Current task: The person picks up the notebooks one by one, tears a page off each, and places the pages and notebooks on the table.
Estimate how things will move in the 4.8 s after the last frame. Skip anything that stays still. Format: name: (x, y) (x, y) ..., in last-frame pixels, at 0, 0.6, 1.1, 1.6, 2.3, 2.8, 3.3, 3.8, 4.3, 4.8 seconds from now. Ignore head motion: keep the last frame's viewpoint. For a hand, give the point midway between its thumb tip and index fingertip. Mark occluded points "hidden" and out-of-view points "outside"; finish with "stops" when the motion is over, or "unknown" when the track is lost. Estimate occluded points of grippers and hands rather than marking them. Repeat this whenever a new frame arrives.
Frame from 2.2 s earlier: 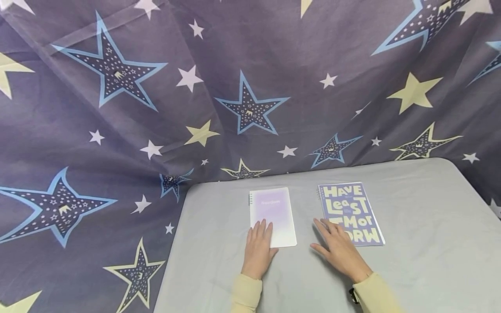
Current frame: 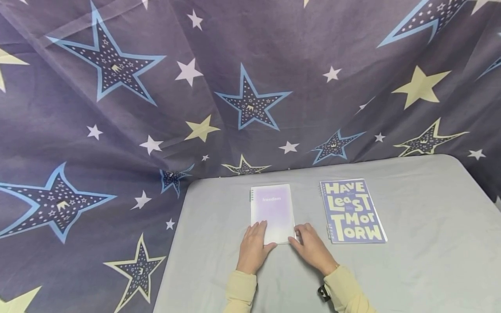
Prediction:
lilac and white spiral notebook: (273, 214) (271, 211) (270, 210) (269, 211) (265, 213) (259, 213) (254, 213) stops
left hand: (264, 231) (265, 231) (258, 229) (252, 226) (236, 220) (221, 224) (209, 227) (204, 229) stops
right hand: (285, 233) (282, 228) (272, 220) (261, 217) (244, 221) (236, 236) (238, 248) (238, 258) (238, 258) (243, 238)

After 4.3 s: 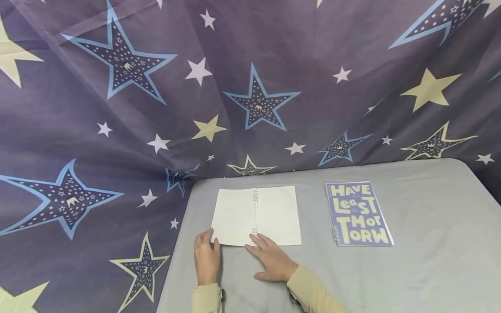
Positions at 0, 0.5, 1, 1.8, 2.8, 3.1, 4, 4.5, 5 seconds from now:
left hand: (208, 233) (211, 231) (244, 229) (250, 232) unknown
right hand: (243, 259) (248, 238) (271, 210) (281, 197) (280, 189) (280, 190) (281, 188) (282, 191) (274, 187)

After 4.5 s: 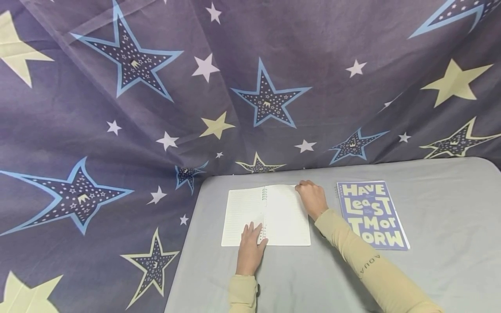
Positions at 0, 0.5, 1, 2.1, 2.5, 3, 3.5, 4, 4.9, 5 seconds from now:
white lined notebook page: (287, 215) (286, 215) (286, 217) (283, 219) (282, 220) (281, 221) (278, 225) (279, 232) (283, 250) (282, 252)
right hand: (291, 190) (283, 186) (280, 199) (273, 218) (271, 223) (272, 225) (273, 233) (278, 244) (288, 267) (287, 270)

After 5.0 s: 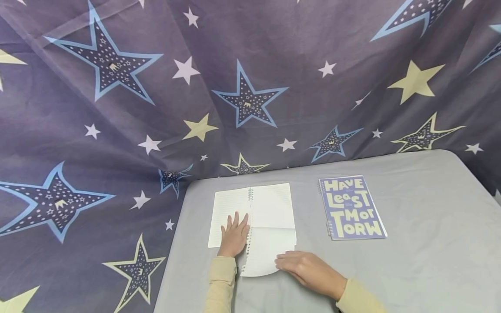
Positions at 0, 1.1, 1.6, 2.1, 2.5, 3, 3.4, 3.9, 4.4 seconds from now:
white lined notebook page: (268, 249) (267, 263) (270, 278) (266, 281) (265, 274) (258, 263) (260, 263) (269, 271) (272, 281)
left hand: (242, 218) (243, 217) (243, 217) (243, 217) (236, 219) (229, 253) (237, 265) (241, 279) (243, 288)
right hand: (273, 266) (273, 289) outside outside (262, 299) (257, 269) (259, 246) (268, 236) (275, 247)

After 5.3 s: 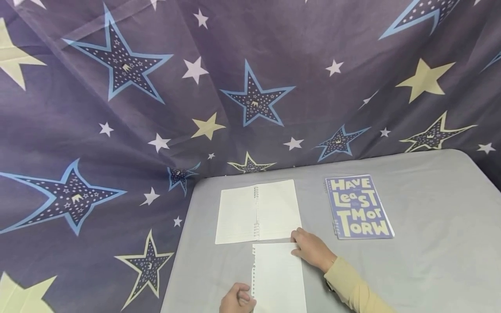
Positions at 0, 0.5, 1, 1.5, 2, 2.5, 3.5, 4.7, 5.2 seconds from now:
left hand: (246, 294) (232, 276) (219, 248) (216, 233) (216, 232) (213, 231) (210, 227) (211, 214) (215, 213)
right hand: (286, 247) (285, 245) (267, 234) (251, 231) (244, 231) (244, 234) (243, 233) (226, 224) (224, 221)

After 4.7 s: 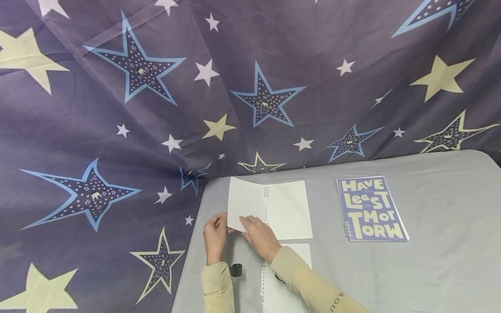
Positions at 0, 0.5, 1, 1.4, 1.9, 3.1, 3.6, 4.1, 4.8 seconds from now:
lilac and white spiral notebook: (268, 210) (270, 209) (271, 209) (273, 209) (277, 209) (285, 208) (284, 207) (286, 207) (289, 209)
left hand: (221, 213) (225, 212) (231, 212) (235, 214) (242, 217) (259, 219) (263, 219) (266, 220) (274, 229)
right hand: (236, 224) (234, 220) (235, 219) (236, 219) (241, 218) (258, 215) (272, 215) (288, 217) (300, 222)

